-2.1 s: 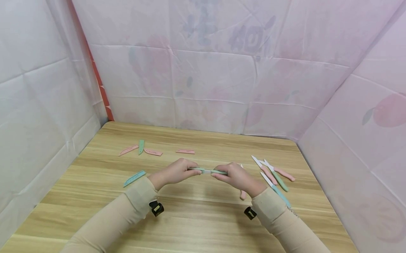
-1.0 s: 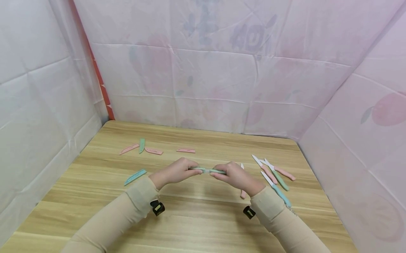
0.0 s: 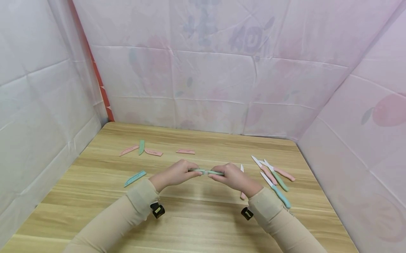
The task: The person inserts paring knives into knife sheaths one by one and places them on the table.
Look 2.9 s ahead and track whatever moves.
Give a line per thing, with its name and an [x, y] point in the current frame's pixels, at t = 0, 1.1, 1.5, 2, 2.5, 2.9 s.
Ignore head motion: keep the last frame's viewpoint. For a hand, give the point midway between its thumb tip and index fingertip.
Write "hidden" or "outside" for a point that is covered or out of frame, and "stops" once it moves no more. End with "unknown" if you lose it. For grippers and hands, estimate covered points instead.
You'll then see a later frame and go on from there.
green-handled paring knife: [211, 172] [210, 172] [211, 173] [210, 167] [206, 163] hidden
left hand: [206, 178] [209, 178] [211, 176] [206, 168] [204, 162] unknown
right hand: [216, 179] [215, 180] [217, 179] [236, 170] [247, 181] unknown

